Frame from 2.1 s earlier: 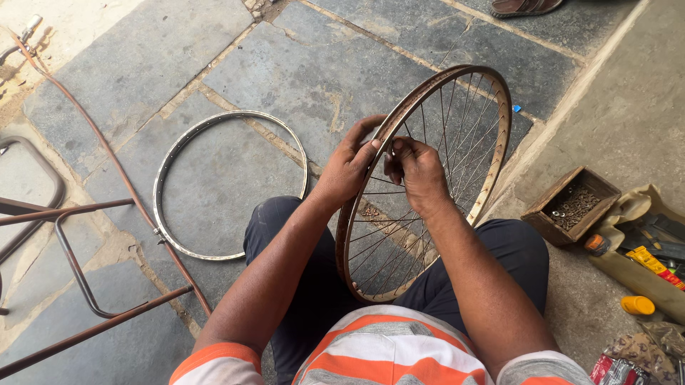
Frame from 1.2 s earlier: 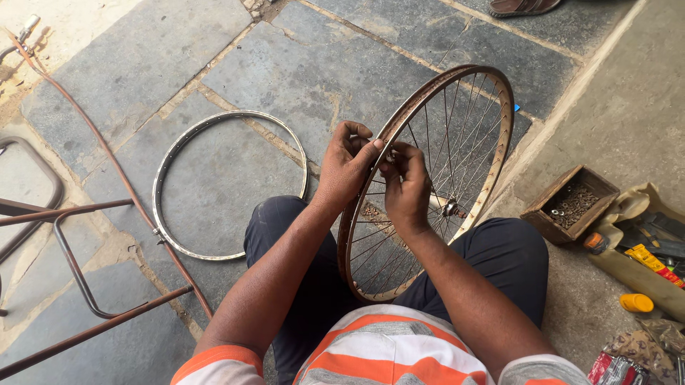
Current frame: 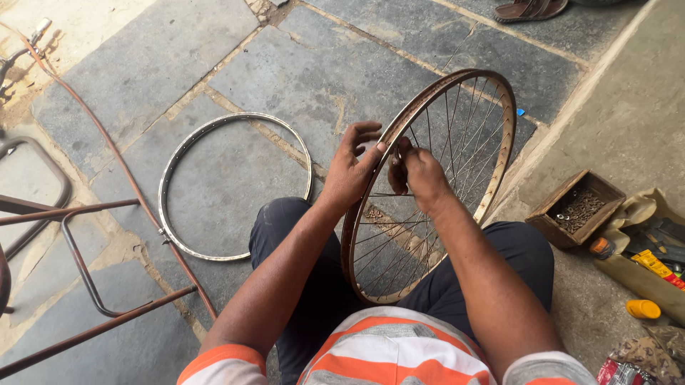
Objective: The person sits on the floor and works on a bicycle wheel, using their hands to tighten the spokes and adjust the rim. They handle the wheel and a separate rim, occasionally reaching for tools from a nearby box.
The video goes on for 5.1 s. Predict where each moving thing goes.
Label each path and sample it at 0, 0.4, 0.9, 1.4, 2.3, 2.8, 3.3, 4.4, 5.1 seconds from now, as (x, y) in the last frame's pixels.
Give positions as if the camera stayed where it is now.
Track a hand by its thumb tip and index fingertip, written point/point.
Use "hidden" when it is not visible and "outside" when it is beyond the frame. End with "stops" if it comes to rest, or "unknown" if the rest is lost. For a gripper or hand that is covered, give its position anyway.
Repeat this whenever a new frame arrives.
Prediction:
left hand: (383, 145)/(377, 125) (381, 146)/(373, 138) (383, 146)/(373, 136) (381, 146)/(370, 145) (386, 149)/(373, 138) (384, 147)/(371, 142) (384, 148)/(376, 139) (386, 148)/(379, 124) (388, 147)/(387, 122)
right hand: (404, 138)/(392, 165) (406, 151)/(388, 158) (413, 145)/(393, 164) (381, 169)/(398, 155) (408, 152)/(388, 154) (387, 170)/(403, 149) (410, 155)/(395, 146) (406, 147)/(390, 161) (409, 151)/(389, 163)

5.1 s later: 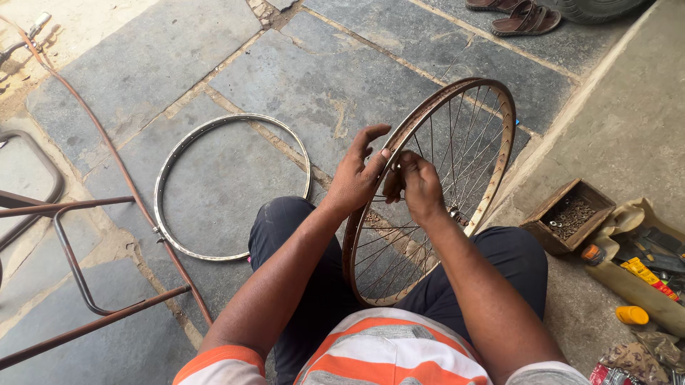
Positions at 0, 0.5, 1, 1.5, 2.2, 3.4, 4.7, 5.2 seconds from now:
small metal spoke wrench: (397, 166) (395, 166) (399, 158) (391, 163) (395, 163) (400, 158) (400, 157) (444, 138)
left hand: (389, 148)/(389, 125) (385, 152)/(372, 149) (385, 150)/(378, 139) (384, 150)/(387, 134) (387, 154)/(393, 137) (389, 150)/(382, 142) (387, 139)/(379, 137) (386, 145)/(380, 146)
right hand: (409, 153)/(388, 165) (383, 170)/(401, 156) (417, 153)/(395, 154) (398, 154)/(386, 163) (404, 151)/(393, 161) (395, 166)/(405, 153) (399, 159)/(402, 159) (445, 138)/(449, 136)

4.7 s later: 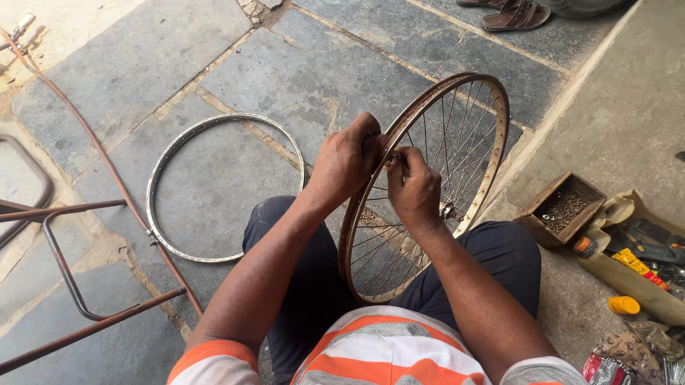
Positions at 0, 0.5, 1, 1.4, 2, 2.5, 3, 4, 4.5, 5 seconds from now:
small metal spoke wrench: (395, 156) (439, 137) (418, 163) (407, 165) (405, 164) (397, 164) (395, 165) (396, 161) (392, 166) (400, 171)
left hand: (382, 139)/(374, 136) (381, 144)/(375, 145) (375, 177)/(372, 174) (369, 167)/(363, 167) (389, 155)/(393, 146) (382, 149)/(380, 160) (383, 149)/(379, 164) (380, 157)/(386, 134) (378, 156)/(373, 144) (383, 160)/(389, 137)
right hand: (394, 159)/(397, 158) (440, 137)/(444, 135) (405, 165)/(422, 164) (391, 175)/(409, 161) (407, 161)/(398, 167) (398, 159)/(392, 170) (381, 172)/(403, 154) (391, 172)/(402, 163) (401, 154)/(391, 168) (396, 159)/(400, 177)

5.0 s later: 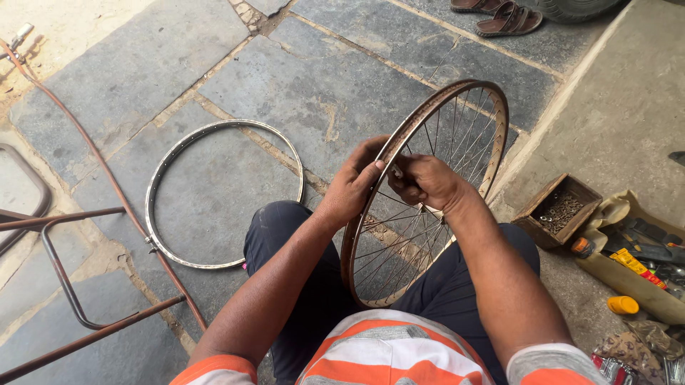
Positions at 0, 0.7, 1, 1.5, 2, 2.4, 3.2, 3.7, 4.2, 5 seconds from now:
left hand: (381, 161)/(387, 139) (377, 159)/(367, 153) (378, 161)/(371, 145) (380, 161)/(367, 156) (385, 166)/(388, 144) (384, 162)/(370, 158) (381, 163)/(369, 157) (380, 163)/(369, 157) (386, 166)/(389, 146) (382, 165)/(386, 149)
right hand: (393, 160)/(397, 178) (390, 179)/(399, 159) (400, 152)/(391, 175) (380, 182)/(403, 158) (391, 162)/(398, 179) (386, 180)/(405, 165) (389, 179)/(402, 166) (400, 171)/(403, 159) (391, 163)/(395, 180) (398, 160)/(392, 173)

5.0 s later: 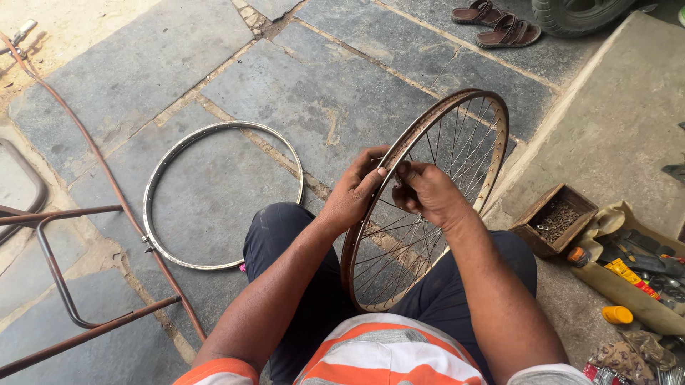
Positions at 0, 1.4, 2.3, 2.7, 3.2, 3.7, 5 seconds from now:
left hand: (384, 170)/(388, 153) (391, 174)/(391, 163) (384, 167)/(370, 160) (383, 169)/(375, 150) (385, 169)/(371, 165) (384, 170)/(389, 149) (382, 171)/(366, 170)
right hand: (400, 165)/(393, 178) (409, 170)/(402, 177) (407, 176)/(409, 165) (404, 171)/(393, 182) (388, 191)/(408, 171) (400, 164)/(396, 184) (385, 191)/(408, 173)

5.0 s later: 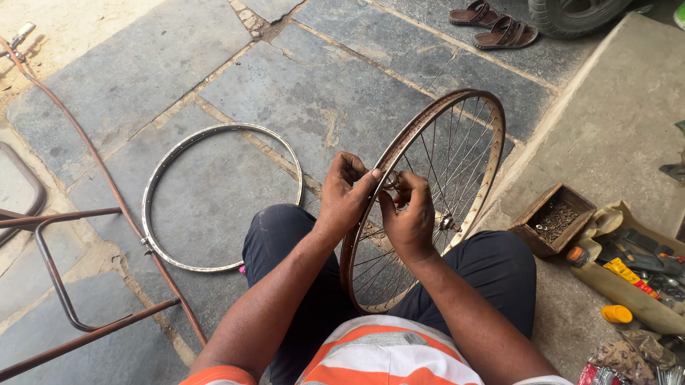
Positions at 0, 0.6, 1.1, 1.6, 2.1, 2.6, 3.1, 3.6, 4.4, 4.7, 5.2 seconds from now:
rusty spoked bicycle wheel: (425, 201) (422, 200) (425, 199) (425, 200) (427, 197) (425, 197) (425, 197) (422, 197) (428, 200) (426, 194) (432, 181)
left hand: (377, 172)/(362, 171) (377, 170)/(380, 156) (378, 170)/(364, 167) (379, 172)/(368, 158) (379, 172)/(367, 163) (375, 170)/(366, 163) (375, 170)/(363, 164) (375, 166)/(367, 153) (381, 175)/(384, 160) (378, 170)/(365, 164) (372, 165)/(360, 159)
right hand: (382, 191)/(404, 173) (392, 167)/(389, 187) (391, 175)/(381, 180) (399, 176)/(390, 188) (402, 182)/(392, 188) (385, 190)/(395, 176) (398, 179)/(399, 165) (383, 183)/(389, 166) (392, 169)/(391, 184) (391, 182)/(396, 175) (380, 183)/(398, 166)

